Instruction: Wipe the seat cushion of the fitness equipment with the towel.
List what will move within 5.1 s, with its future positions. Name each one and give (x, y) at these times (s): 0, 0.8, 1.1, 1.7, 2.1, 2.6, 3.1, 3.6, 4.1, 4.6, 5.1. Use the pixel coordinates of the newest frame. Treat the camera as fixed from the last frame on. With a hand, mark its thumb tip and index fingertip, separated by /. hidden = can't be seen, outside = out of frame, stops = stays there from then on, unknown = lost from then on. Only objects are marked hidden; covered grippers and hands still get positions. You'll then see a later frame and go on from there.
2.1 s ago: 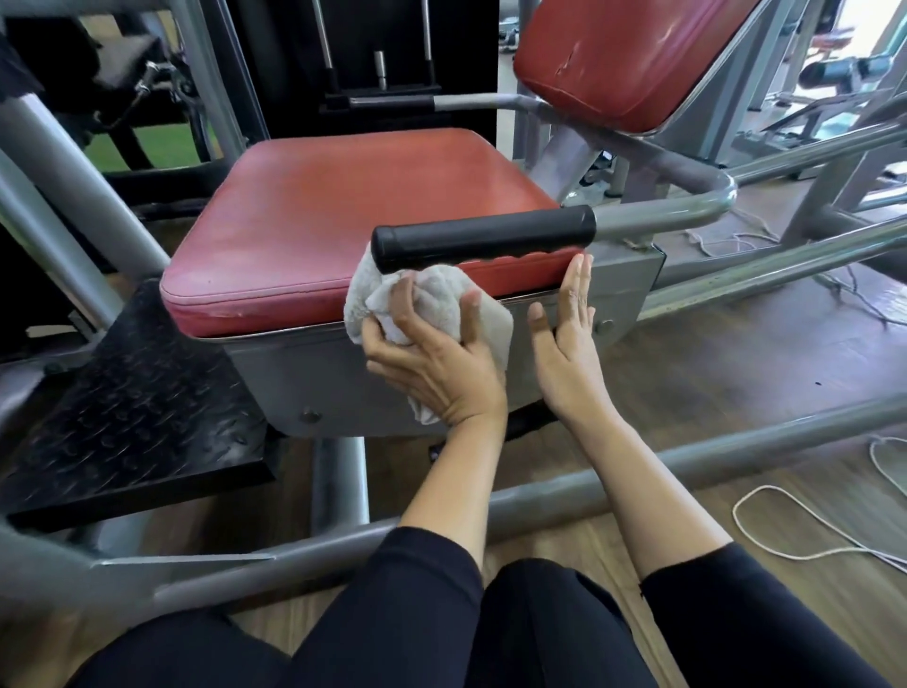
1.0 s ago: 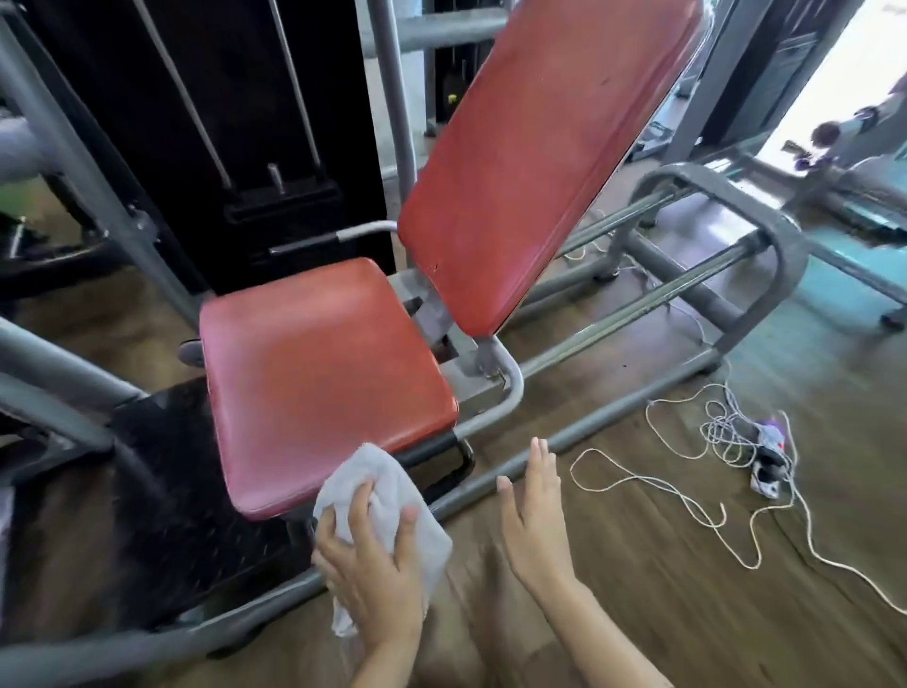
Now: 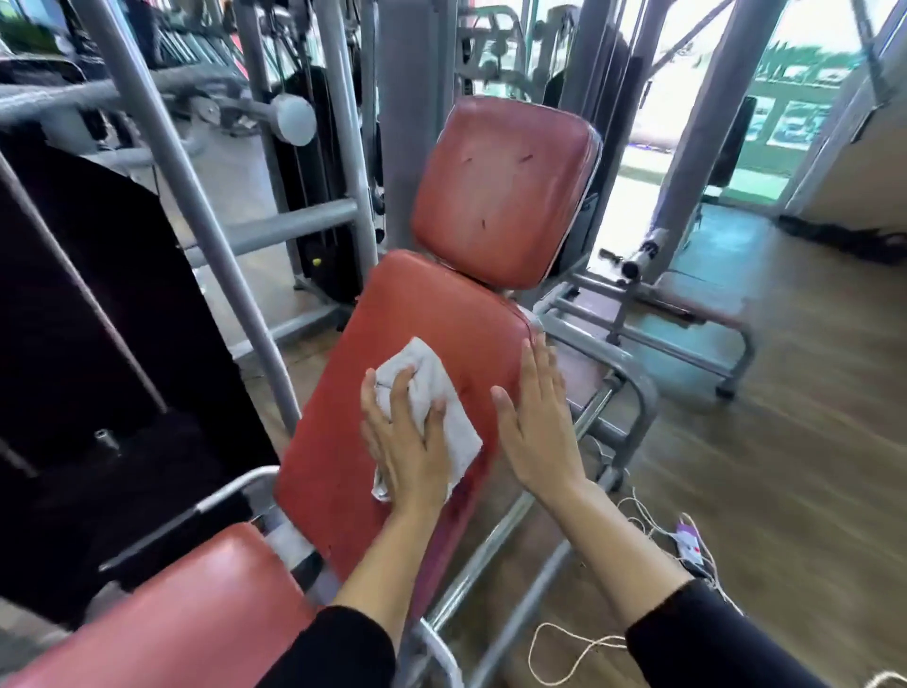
white towel: (421, 411) (401, 297) (405, 315) (370, 316) (382, 362) (367, 394) (348, 410) (322, 422) (348, 397) (374, 430) (358, 456)
left hand: (443, 392)/(416, 368) (418, 275)/(404, 261) (423, 292)/(411, 278) (379, 287)/(362, 279) (393, 341)/(381, 330) (374, 366)/(359, 360) (347, 378)/(331, 379) (320, 386)/(308, 390) (363, 371)/(353, 362) (387, 406)/(372, 393) (370, 439)/(351, 423)
right hand: (498, 383)/(528, 336) (497, 334)/(524, 301) (494, 334)/(526, 295) (442, 326)/(446, 285) (442, 324)/(447, 283) (413, 330)/(416, 287) (402, 351)/(399, 315) (401, 350)/(397, 313) (401, 351)/(396, 313) (402, 351)/(398, 314) (367, 370)/(365, 337)

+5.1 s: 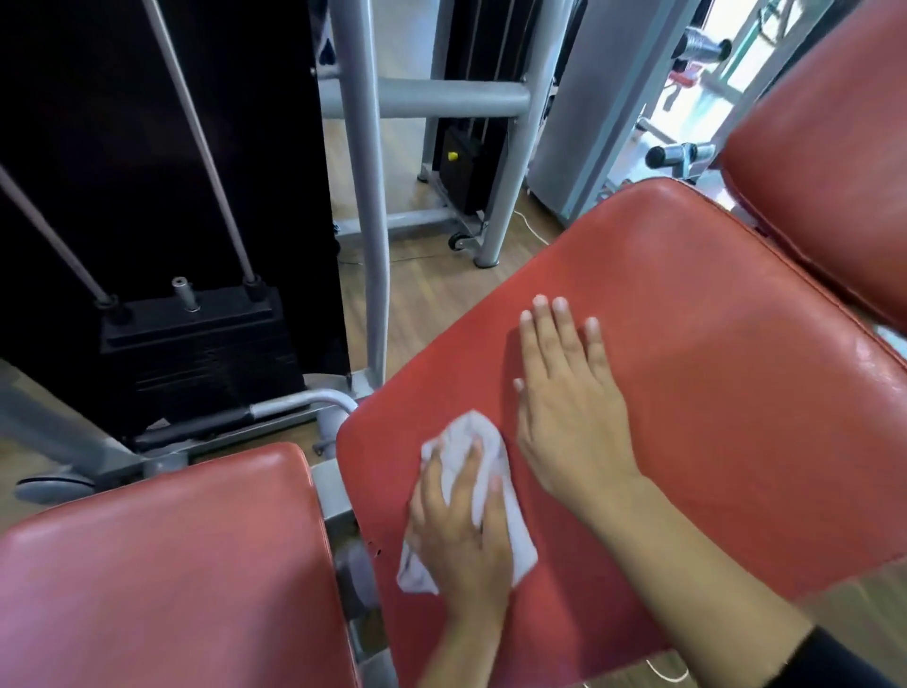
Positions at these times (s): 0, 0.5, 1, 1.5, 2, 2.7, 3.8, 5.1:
white towel: (466, 496) (411, 389) (527, 268) (370, 420) (362, 468) (392, 514) (531, 636) (671, 581)
left hand: (492, 475)/(471, 438) (424, 349)/(422, 336) (577, 244)/(562, 221) (377, 392)/(366, 379) (362, 431)/(348, 423) (397, 480)/(375, 457) (553, 593)/(522, 547) (737, 542)/(707, 477)
right hand: (529, 372)/(542, 312) (561, 341)/(578, 279) (593, 319)/(619, 250) (525, 346)/(552, 282) (478, 411)/(497, 348) (484, 418)/(496, 355) (643, 471)/(653, 382) (791, 453)/(786, 364)

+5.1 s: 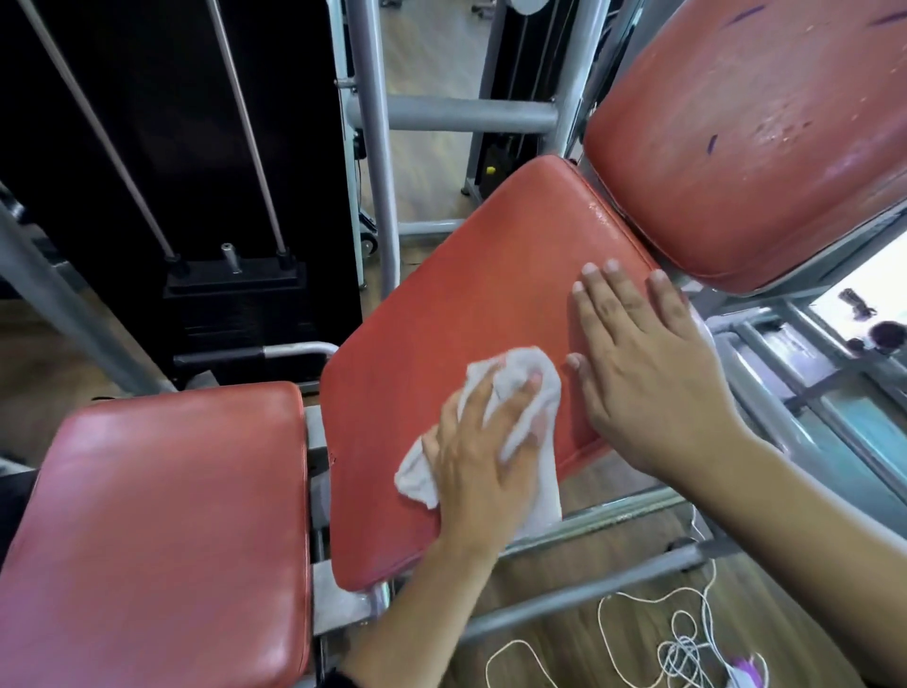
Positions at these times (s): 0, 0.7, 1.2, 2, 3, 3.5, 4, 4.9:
white towel: (490, 437) (483, 359) (525, 332) (542, 423) (519, 475) (502, 477) (482, 503) (430, 523)
left hand: (539, 411)/(534, 369) (516, 321)/(508, 292) (570, 312)/(573, 269) (593, 476)/(576, 374) (591, 499)/(512, 413) (569, 498)/(492, 424) (556, 504)/(472, 438) (492, 545)/(425, 473)
right hand: (580, 343)/(599, 285) (603, 355)/(634, 285) (654, 370)/(724, 310) (678, 385)/(720, 314) (595, 434)/(718, 341) (570, 456)/(696, 364) (569, 446)/(688, 372) (494, 495)/(528, 422)

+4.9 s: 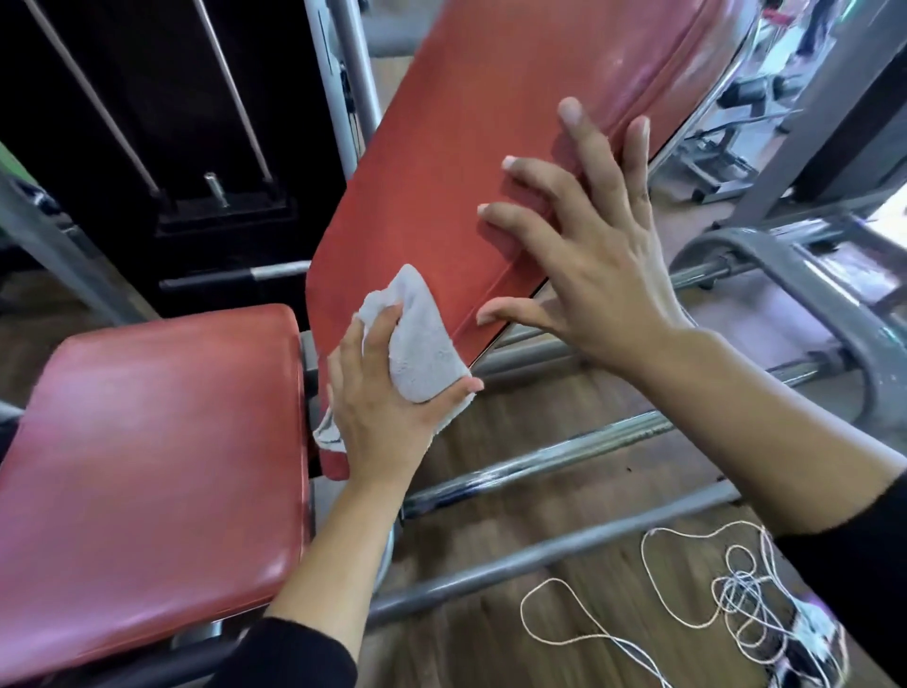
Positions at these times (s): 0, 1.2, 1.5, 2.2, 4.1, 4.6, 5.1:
white towel: (402, 355) (418, 321) (579, 30) outside hidden outside outside
left hand: (480, 374)/(395, 301) (444, 284)/(423, 249) outside outside unknown
right hand: (473, 301)/(509, 201) (670, 60)/outside outside outside unknown

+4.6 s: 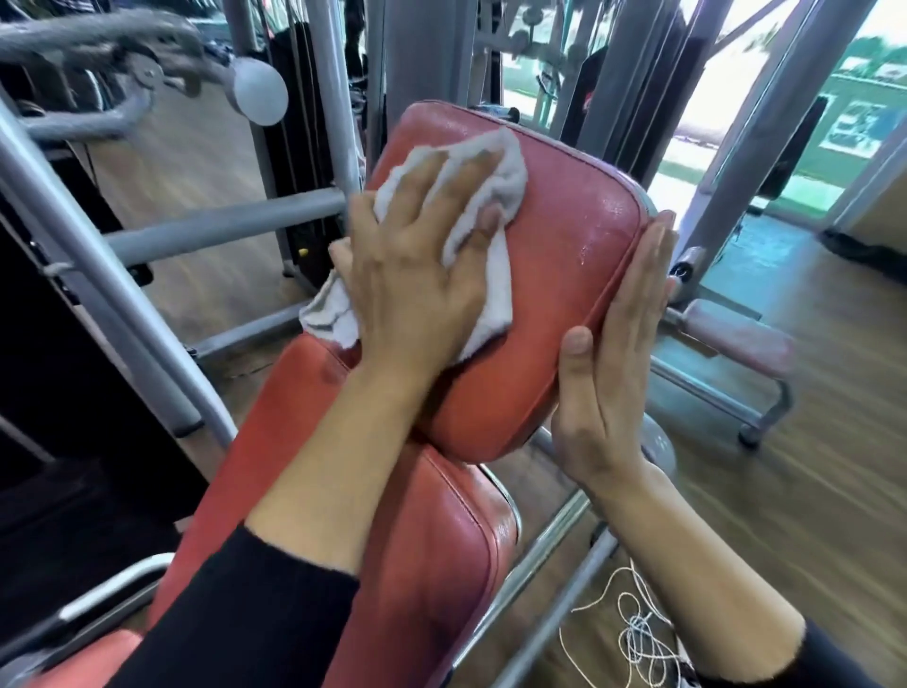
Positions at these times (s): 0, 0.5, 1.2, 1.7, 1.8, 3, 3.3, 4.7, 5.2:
white towel: (432, 241) (408, 180) (470, 329) (445, 398) (400, 360) (563, 341) (522, 423) (536, 206) (567, 222)
left hand: (492, 197)/(489, 148) (463, 110)/(452, 75) (533, 302)/(540, 250) (494, 378)/(489, 328) (443, 325)/(435, 282) (589, 313)/(540, 267) (543, 407)/(490, 360) (584, 114)/(522, 95) unknown
right hand: (584, 306)/(654, 237) (587, 304)/(652, 232) (633, 299)/(645, 230) (640, 305)/(641, 235) (629, 305)/(640, 237) (606, 279)/(618, 197) (608, 280)/(612, 200) unknown

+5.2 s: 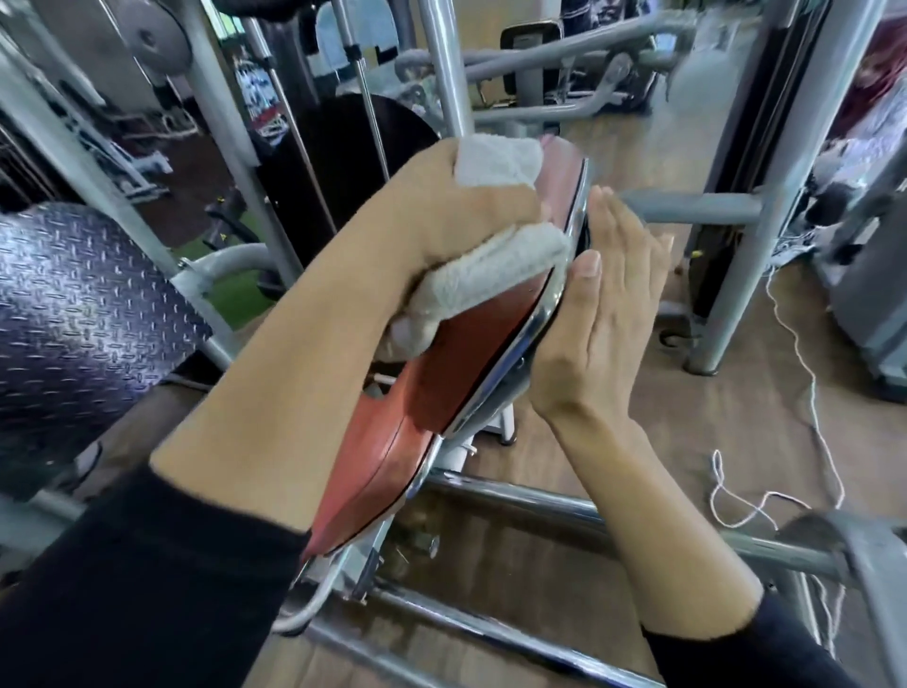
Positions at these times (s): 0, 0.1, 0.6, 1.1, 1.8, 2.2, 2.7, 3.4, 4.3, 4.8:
white towel: (469, 266) (466, 270) (449, 292) (404, 406) (337, 578) outside outside hidden hidden outside

